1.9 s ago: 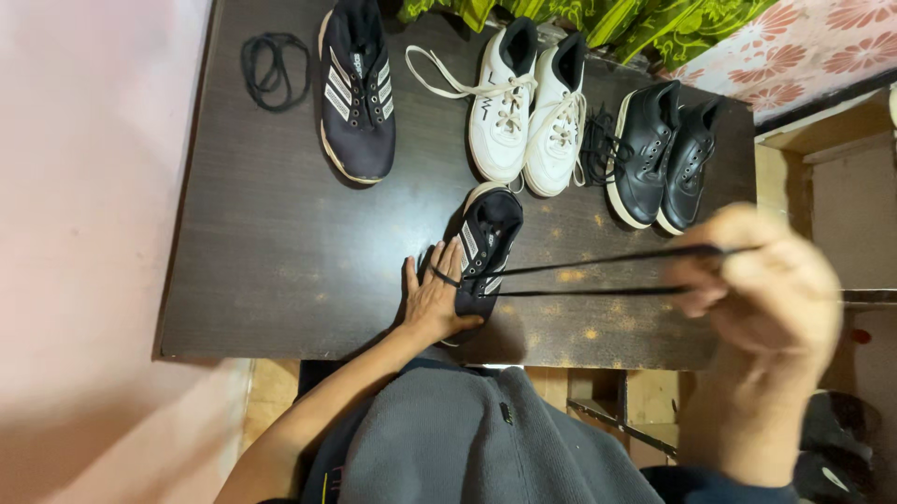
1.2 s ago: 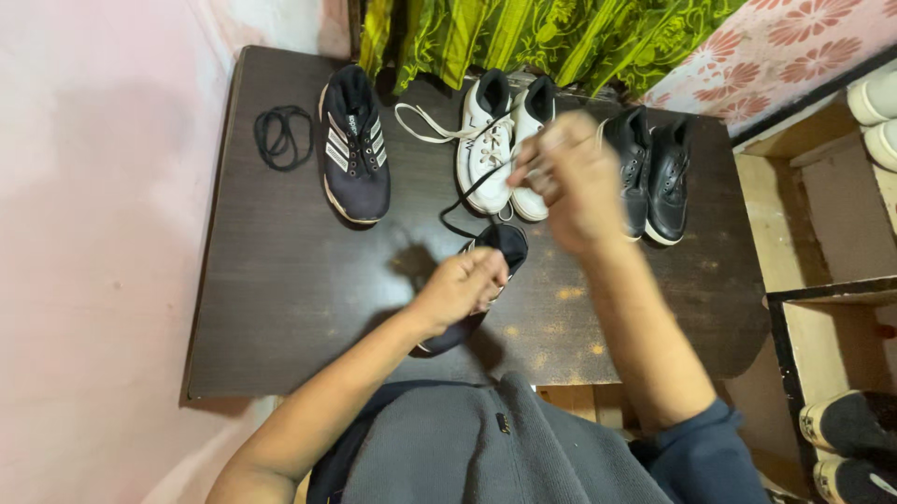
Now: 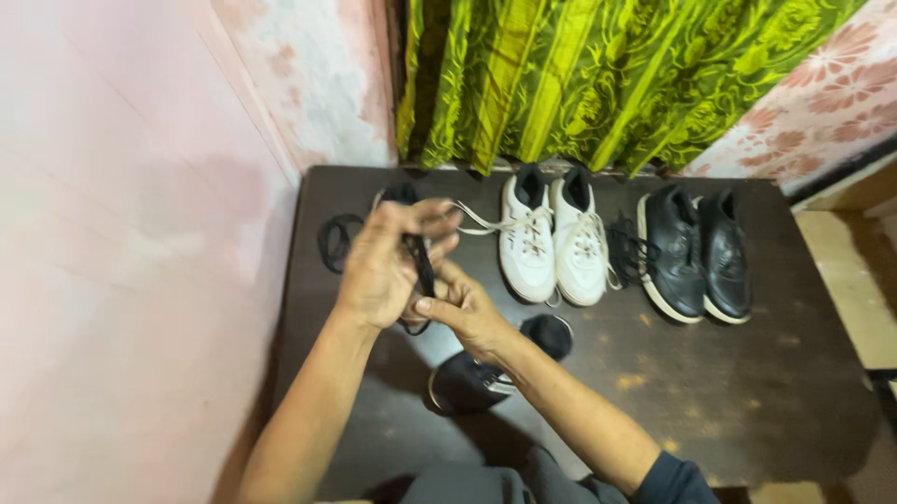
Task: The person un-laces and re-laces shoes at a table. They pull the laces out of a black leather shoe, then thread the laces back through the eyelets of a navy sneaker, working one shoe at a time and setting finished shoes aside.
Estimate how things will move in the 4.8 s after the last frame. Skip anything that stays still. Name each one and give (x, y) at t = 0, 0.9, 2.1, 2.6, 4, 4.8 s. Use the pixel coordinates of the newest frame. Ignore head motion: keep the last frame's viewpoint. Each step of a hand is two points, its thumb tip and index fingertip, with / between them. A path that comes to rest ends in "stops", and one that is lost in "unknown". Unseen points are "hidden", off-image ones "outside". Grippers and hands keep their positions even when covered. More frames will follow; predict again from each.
navy sneaker with white stripes: (491, 370) (493, 364) (450, 292) (442, 247) (452, 245) (456, 246)
black shoelace: (421, 269) (332, 246) (342, 255) stops
navy sneaker with white stripes: (397, 199) (397, 199) (398, 227) (390, 217) (405, 241) (405, 241)
left hand: (387, 216)/(410, 232) (353, 249)/(340, 251) (421, 309)/(408, 274) (418, 300)/(409, 273) (455, 323)/(463, 296) (541, 270)/(517, 277)
right hand: (424, 305)/(422, 266) (508, 346)/(511, 333) (468, 292)/(468, 275) (456, 244)/(454, 218) (477, 272)/(475, 244) (598, 331)/(577, 327)

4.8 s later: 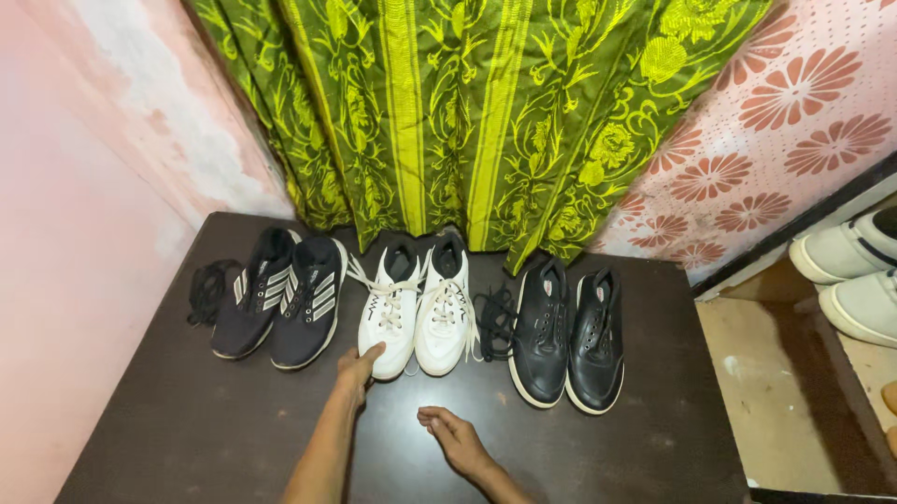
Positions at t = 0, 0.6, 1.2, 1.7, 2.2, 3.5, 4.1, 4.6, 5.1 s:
white sneaker: (390, 314) (388, 466) (385, 470) (386, 474) (395, 474) (390, 480) (390, 480) (390, 480) (399, 473)
white shoelace: (384, 293) (384, 293) (407, 440) (538, 412) (558, 415) (483, 444) (453, 435) (395, 433) (383, 434)
left hand: (389, 337)/(377, 342) outside/(344, 487) (348, 429)/(350, 432) (366, 442)/(363, 417) (416, 456)/(415, 448) (410, 414)/(404, 379) (415, 411)/(422, 416) (244, 378)/(201, 347) (416, 498)/(410, 432)
right hand: (424, 409)/(409, 402) (423, 422)/(422, 389) (433, 454)/(427, 461) (689, 424)/(671, 438) (728, 427)/(699, 439) (587, 463)/(592, 446) (440, 467)/(437, 466) (496, 426)/(489, 416) (420, 459)/(424, 452)

